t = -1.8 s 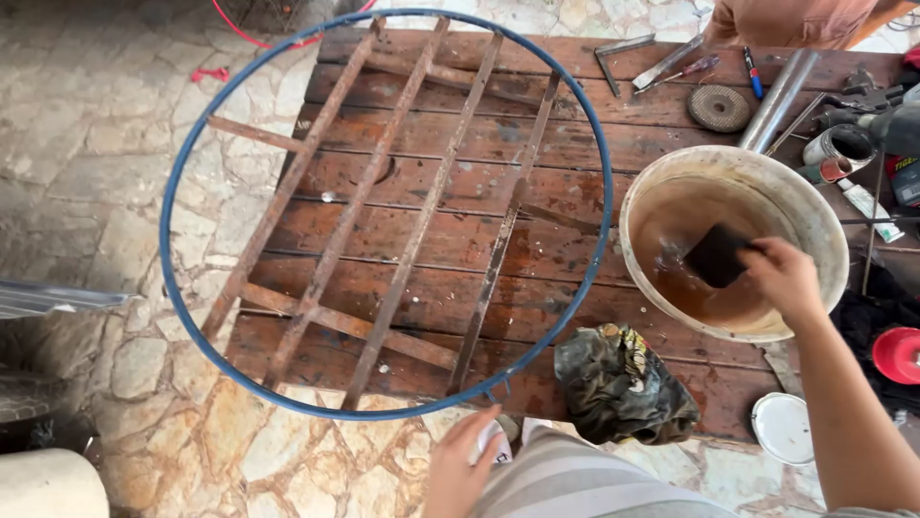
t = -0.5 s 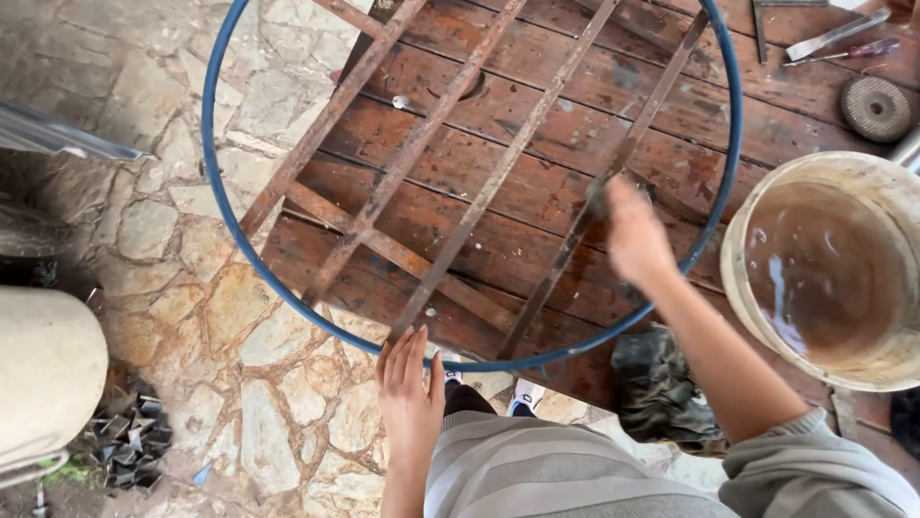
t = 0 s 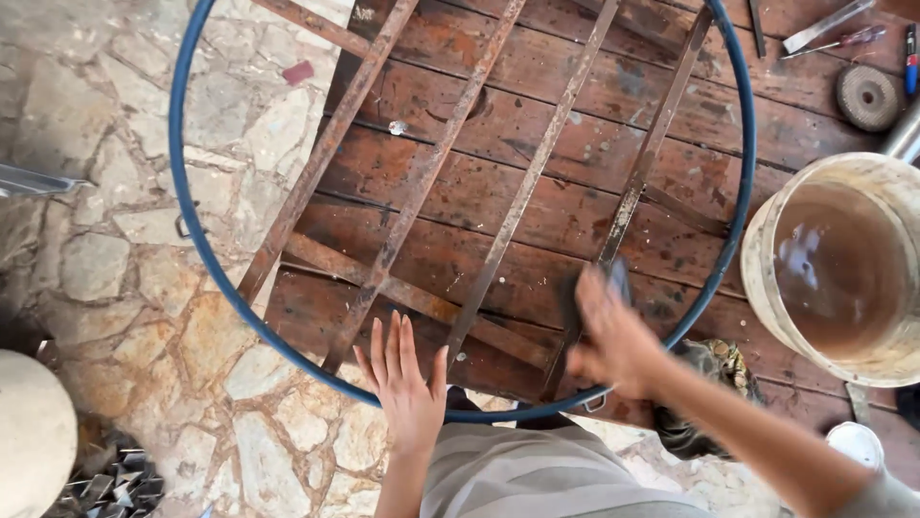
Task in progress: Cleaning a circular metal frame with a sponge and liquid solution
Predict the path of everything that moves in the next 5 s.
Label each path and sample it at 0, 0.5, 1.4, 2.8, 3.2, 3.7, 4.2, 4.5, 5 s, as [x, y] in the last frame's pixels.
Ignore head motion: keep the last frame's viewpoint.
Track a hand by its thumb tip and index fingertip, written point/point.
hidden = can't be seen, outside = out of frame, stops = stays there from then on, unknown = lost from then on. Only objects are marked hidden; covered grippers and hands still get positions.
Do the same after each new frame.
dark square sanding sponge: [592, 295] [593, 271] [578, 338] [569, 365] [579, 349] [620, 256] [565, 335] [579, 324] [586, 348]
left hand: [446, 348]/[407, 319] [445, 344]/[397, 322] [434, 334]/[387, 328] [431, 328]/[373, 329] stops
right hand: [565, 355]/[579, 276] [581, 342]/[593, 252] [590, 428]/[560, 334] [590, 457]/[541, 373] [603, 436]/[558, 354] [623, 329]/[616, 243] [592, 417]/[550, 338] [594, 406]/[556, 332] [619, 412]/[569, 361]

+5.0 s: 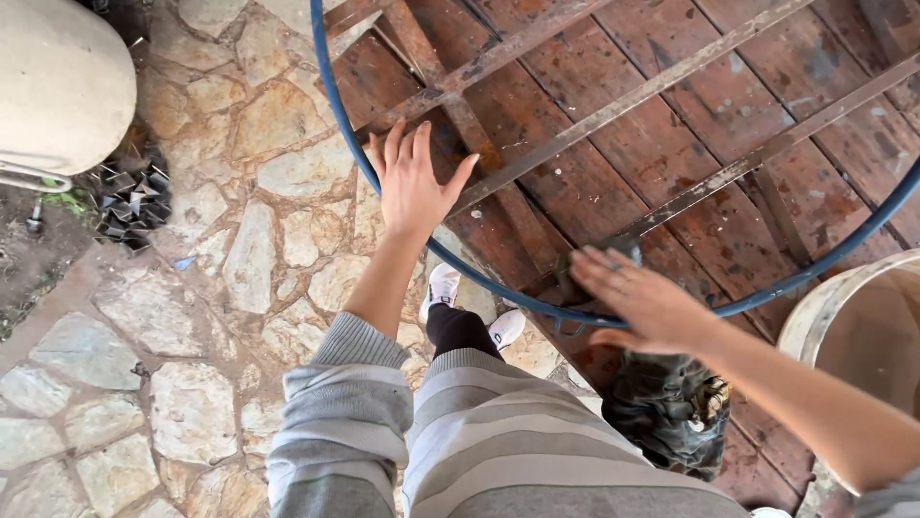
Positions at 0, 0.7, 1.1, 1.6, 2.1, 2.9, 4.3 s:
dark square sanding sponge: [597, 270] [579, 264] [539, 264] [568, 280] [550, 273] [569, 261] hidden
right hand: [587, 343]/[572, 273] [601, 366]/[554, 290] [562, 367]/[514, 283] [604, 375]/[558, 287] [559, 374]/[532, 282] [553, 344]/[556, 257] unknown

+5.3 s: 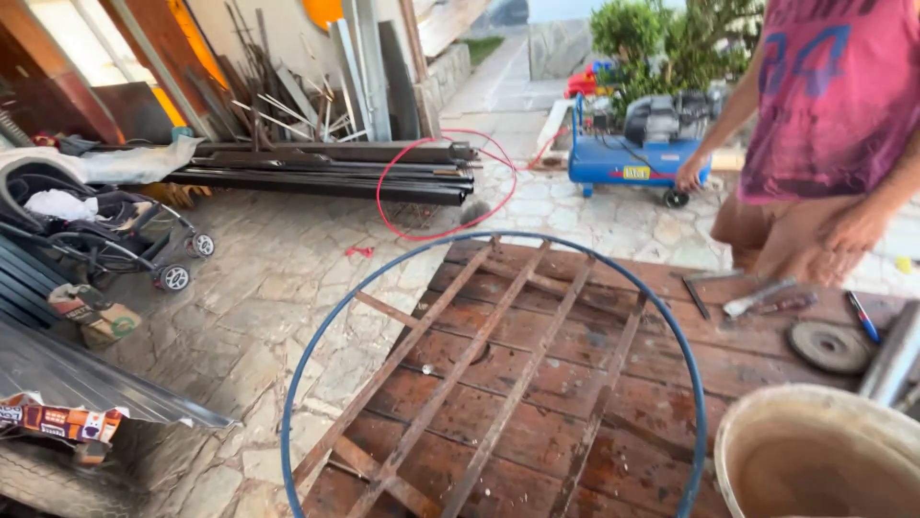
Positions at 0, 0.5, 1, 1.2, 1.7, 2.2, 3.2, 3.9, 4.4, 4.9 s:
dark square sanding sponge: hidden hidden [564, 486] outside [546, 499] [570, 441] [552, 501] [544, 513] [576, 435] outside

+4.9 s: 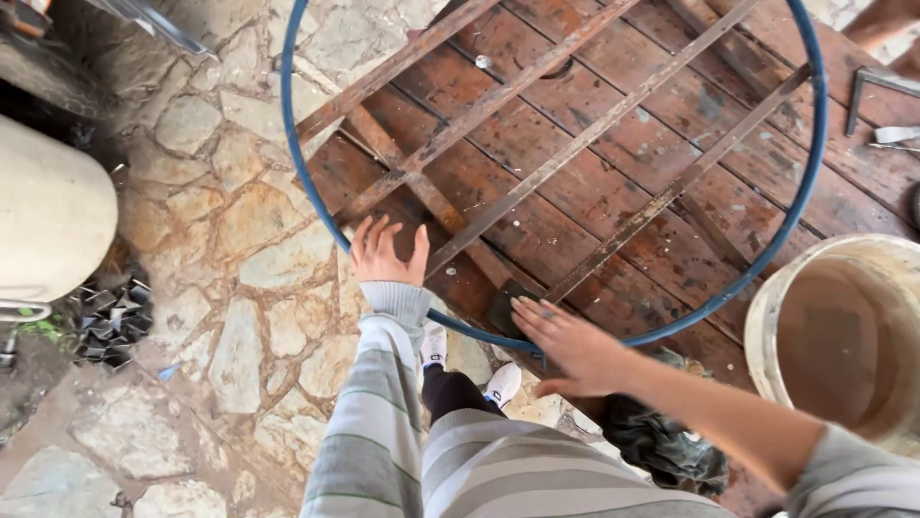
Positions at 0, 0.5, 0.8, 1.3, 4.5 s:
dark square sanding sponge: [516, 312] [536, 312] [537, 309] [518, 311] [607, 231]
right hand: [531, 406]/[513, 320] [575, 388]/[535, 321] [579, 388]/[534, 318] [543, 392]/[502, 312] [581, 298]/[609, 233]

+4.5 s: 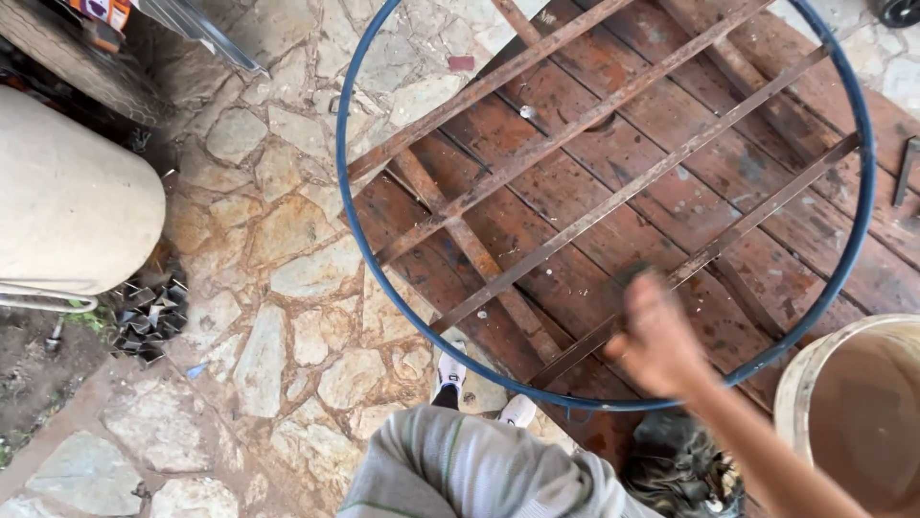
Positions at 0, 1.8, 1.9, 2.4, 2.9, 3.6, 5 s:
dark square sanding sponge: [634, 285] [606, 313] [690, 262] [619, 299] [723, 345] [889, 481] [889, 481]
crumpled dark patterned rag: [681, 465] [681, 465] [681, 465] [681, 465] [681, 465] [697, 485] [633, 318]
right hand: [603, 351]/[636, 288] [610, 376]/[621, 306] [639, 330]/[670, 267] [623, 355]/[625, 297] [798, 386]/[783, 390] [636, 493]/[678, 449] [591, 319]/[629, 293]

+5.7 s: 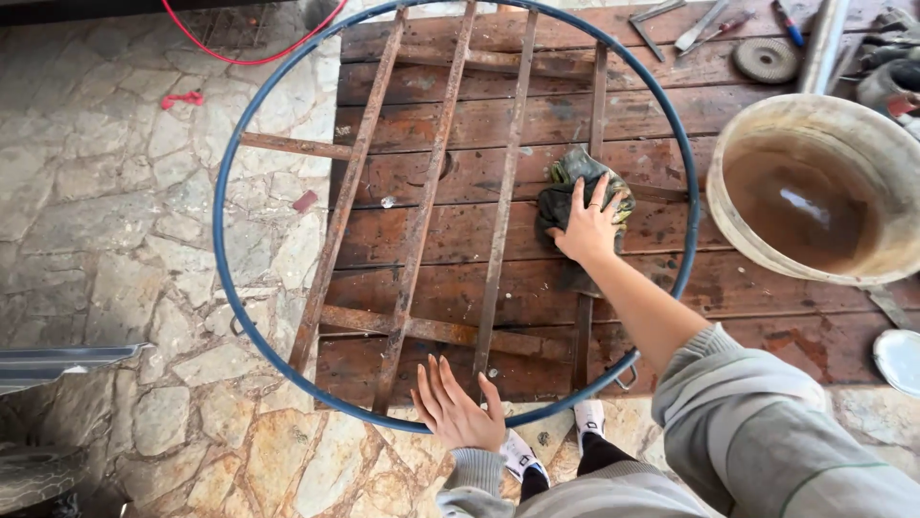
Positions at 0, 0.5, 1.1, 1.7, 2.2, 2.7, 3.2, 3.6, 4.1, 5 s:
dark square sanding sponge: hidden hidden hidden hidden hidden hidden hidden [781, 207] [795, 202] [822, 190]
crumpled dark patterned rag: [582, 206] [575, 297] [602, 348] [560, 295] [678, 262] [723, 303] [768, 312] stops
left hand: [481, 378]/[442, 359] [484, 372]/[444, 355] [480, 378]/[434, 363] [482, 378]/[445, 365] [467, 371]/[430, 361] [475, 360]/[421, 362] [469, 355]/[408, 367] [464, 359]/[409, 368] [462, 363]/[410, 369] [459, 367]/[417, 367]
right hand: [549, 236]/[583, 181] [555, 345]/[570, 291] [627, 328]/[630, 329] [549, 302]/[535, 259] [689, 275]/[690, 222] [761, 322]/[736, 281] [765, 200]/[773, 173] [760, 215]/[772, 210] [792, 199]/[797, 200] [823, 190]/[825, 183]

